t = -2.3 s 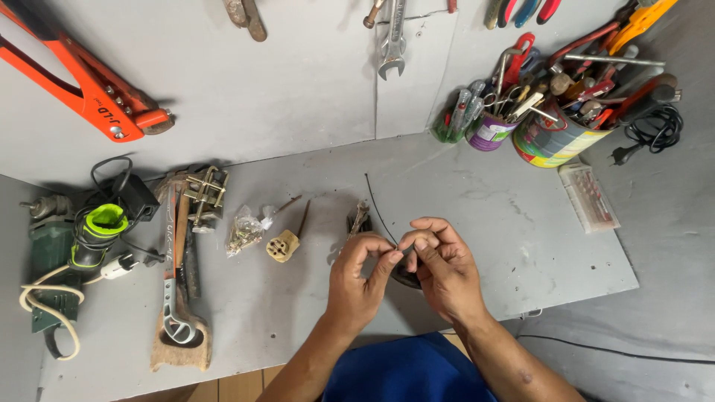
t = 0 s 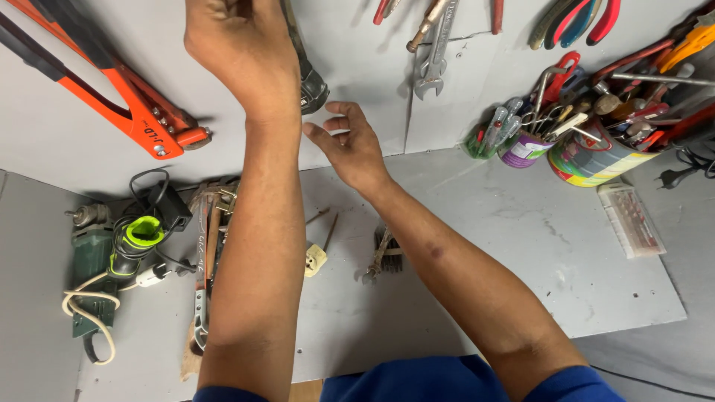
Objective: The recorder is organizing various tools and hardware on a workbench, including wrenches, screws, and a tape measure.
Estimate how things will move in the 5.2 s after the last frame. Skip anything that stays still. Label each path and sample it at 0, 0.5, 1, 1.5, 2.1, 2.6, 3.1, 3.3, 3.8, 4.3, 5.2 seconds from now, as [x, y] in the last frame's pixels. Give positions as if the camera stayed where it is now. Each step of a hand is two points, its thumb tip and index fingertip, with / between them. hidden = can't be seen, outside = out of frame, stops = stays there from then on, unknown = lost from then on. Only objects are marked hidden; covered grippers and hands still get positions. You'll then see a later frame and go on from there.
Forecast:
black tape measure: [309, 89] [316, 104] stops
dull steel wrench: [380, 252] [380, 252] [380, 252] [380, 252] [380, 252] [387, 243] [388, 248] [400, 256] [406, 252] [397, 255] [398, 254]
small steel wrench: hidden hidden hidden hidden hidden hidden hidden [384, 248] [384, 248] [377, 247] [410, 250]
shiny open-ended wrench: hidden hidden hidden hidden hidden hidden [398, 277] [412, 281] [409, 270] hidden hidden
right hand: [308, 129]/[329, 109] [400, 197]/[406, 181] [465, 243]/[469, 234] [457, 268]/[466, 272] [454, 268]/[465, 274] [453, 268]/[464, 275] [451, 272]/[458, 278] [425, 289]/[428, 291] [409, 282]/[409, 283] [401, 261]/[403, 263] [412, 261]/[412, 253]

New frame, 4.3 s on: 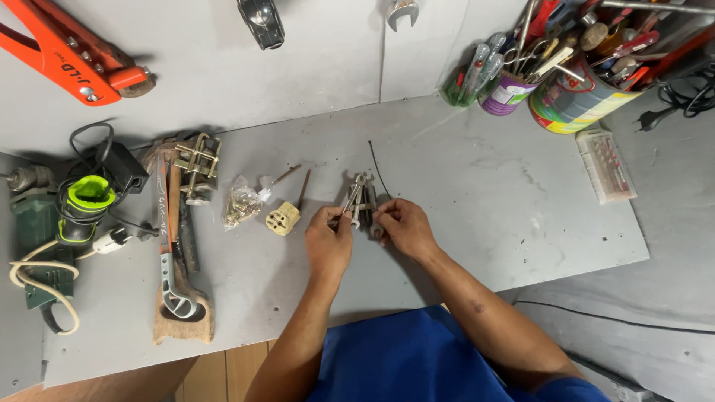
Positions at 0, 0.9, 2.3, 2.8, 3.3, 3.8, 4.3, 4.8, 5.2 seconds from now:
dull steel wrench: [372, 205] [372, 203] [356, 215] [359, 215] [364, 218] [364, 224] [362, 224] [367, 222] [374, 226]
small steel wrench: [351, 199] [385, 201] [382, 198] [374, 222] [374, 212] [370, 219] [376, 213] [377, 219] [378, 229]
shiny open-ended wrench: hidden hidden [370, 219] [367, 221] [373, 224] [370, 231] [369, 231] [372, 233] [374, 235]
left hand: [346, 211]/[343, 209] [374, 223]/[378, 221] [370, 217]/[372, 208] [370, 217]/[375, 210] [370, 219]/[381, 219] [365, 220]/[377, 214] [370, 221]/[379, 214] [375, 221]/[384, 216] [377, 219]/[390, 217]
right hand: [377, 213]/[379, 215] [387, 212]/[388, 204] [400, 212]/[396, 208] [385, 225]/[381, 218] [388, 222]/[384, 219] [381, 227]/[379, 225] [385, 220]/[387, 227] [382, 235]/[384, 229] [387, 237]/[388, 230]

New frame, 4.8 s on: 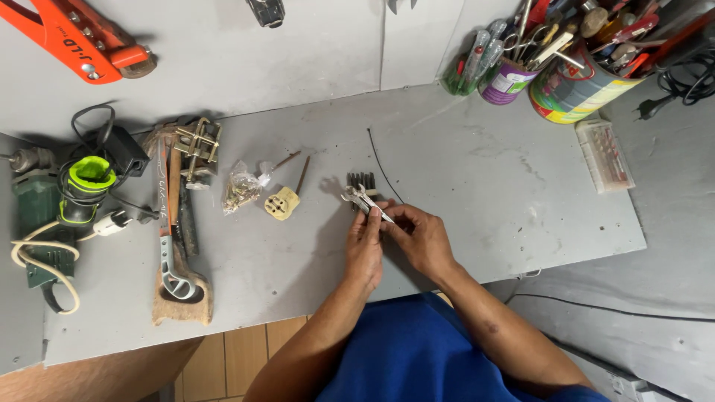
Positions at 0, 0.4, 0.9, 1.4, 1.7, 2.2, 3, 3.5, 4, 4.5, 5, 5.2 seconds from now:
dull steel wrench: [366, 210] [373, 214] [381, 207] [442, 189] [563, 166] [611, 152] [622, 151] stops
small steel wrench: [377, 208] [378, 217] [376, 222] [420, 221] [426, 223] [430, 224] [433, 223] [425, 216] [423, 221] [429, 223] [460, 205] [472, 198]
shiny open-ended wrench: [372, 222] [374, 225] [376, 227] [410, 224] [414, 225] [414, 226] [415, 224] [416, 220] [412, 221] [408, 226] stops
left hand: [375, 209]/[384, 205] [377, 208]/[390, 206] [381, 214]/[389, 205] [419, 213]/[424, 204] [423, 216]/[428, 208] [424, 220]/[430, 210] [419, 220]/[430, 208] [424, 219]/[429, 204] [423, 219]/[423, 217] [412, 217]/[418, 203] stops
right hand: [382, 223]/[384, 218] [387, 226]/[388, 219] [400, 222]/[399, 211] [457, 215]/[460, 201] [568, 183]/[573, 174] [615, 169]/[619, 166] [617, 163]/[625, 165] [448, 221]/[445, 218] [437, 227]/[434, 220] [436, 227]/[433, 218] stops

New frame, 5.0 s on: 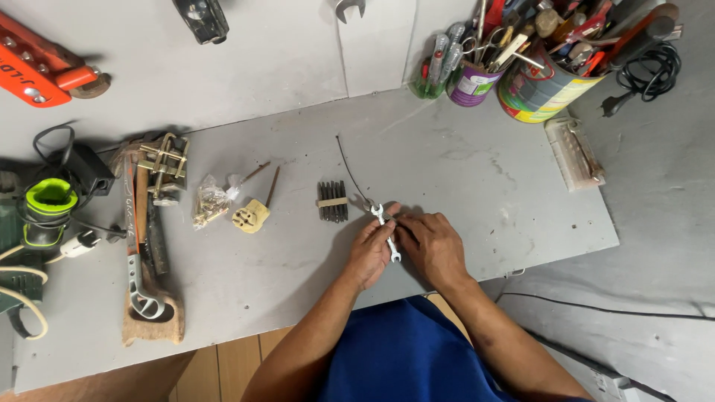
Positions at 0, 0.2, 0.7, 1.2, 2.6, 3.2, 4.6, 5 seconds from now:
small steel wrench: [431, 210] [445, 202] [477, 183] [584, 150] [578, 143] stops
shiny open-ended wrench: [387, 233] [389, 233] [392, 236] [397, 238] [387, 233] [417, 211] [580, 148] [581, 147]
left hand: [391, 222]/[400, 208] [393, 225]/[400, 210] [393, 225]/[403, 212] [396, 226]/[407, 213] [383, 217]/[400, 205] [385, 226]/[391, 214] [354, 261]/[346, 248] [355, 261]/[346, 250]
right hand: [401, 233]/[402, 219] [404, 231]/[407, 219] [471, 198]/[480, 192] [579, 164]/[590, 164] [392, 244]/[402, 230] [421, 225]/[425, 215] [577, 160]/[582, 164] [588, 164]/[589, 162]

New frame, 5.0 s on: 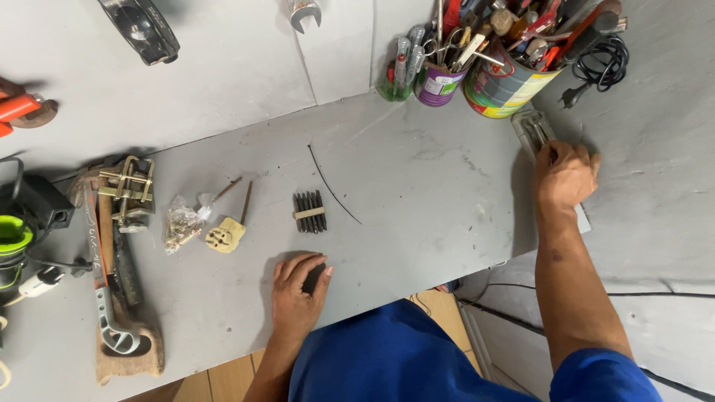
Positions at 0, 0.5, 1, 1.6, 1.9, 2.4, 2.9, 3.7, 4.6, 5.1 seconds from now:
black screwdriver bit set in beige holder: [309, 212] [309, 212] [309, 212] [309, 212] [309, 212] [309, 212] [309, 212] [306, 212] [368, 211] [540, 145]
left hand: [332, 269]/[323, 259] [332, 269]/[323, 260] [331, 270]/[323, 260] [332, 270]/[325, 262] [331, 270]/[324, 262] [326, 262]/[321, 256] [307, 228]/[298, 218] [318, 223]/[289, 209] [366, 218]/[349, 200] [396, 240]/[380, 218]
right hand: [551, 151]/[551, 149] [550, 149]/[552, 147] [547, 141]/[541, 132] [538, 146]/[541, 142] [532, 148]/[537, 142] [534, 148]/[540, 145] [539, 154]/[559, 146] [443, 187]/[453, 187] [383, 215]/[381, 208] [557, 147]/[553, 141]

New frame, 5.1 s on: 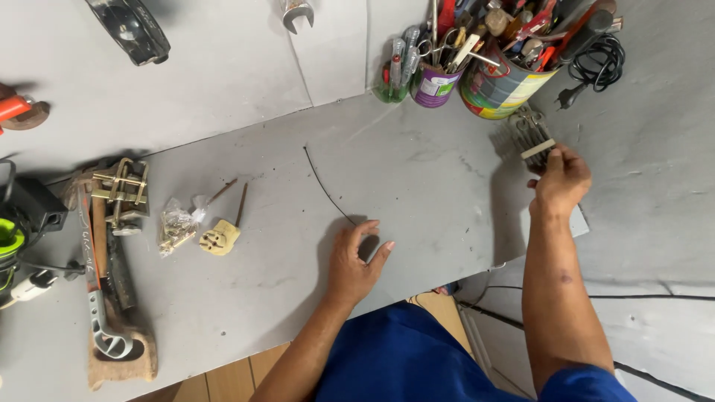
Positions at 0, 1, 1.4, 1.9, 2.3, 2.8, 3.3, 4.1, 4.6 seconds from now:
black screwdriver bit set in beige holder: [537, 148] [545, 133] [538, 124] stops
left hand: [391, 244]/[375, 222] [398, 250]/[387, 245] [397, 248]/[386, 244] [386, 246]/[374, 241] [299, 246]/[282, 253] [311, 252]/[284, 264] [309, 248]/[286, 259] stops
right hand: [554, 151]/[550, 145] [517, 160]/[542, 139] [508, 157]/[532, 132] [420, 202]/[432, 198] [406, 209]/[423, 208] [404, 210]/[423, 212] [402, 204]/[421, 205] [402, 209]/[421, 212] [403, 209]/[421, 214]

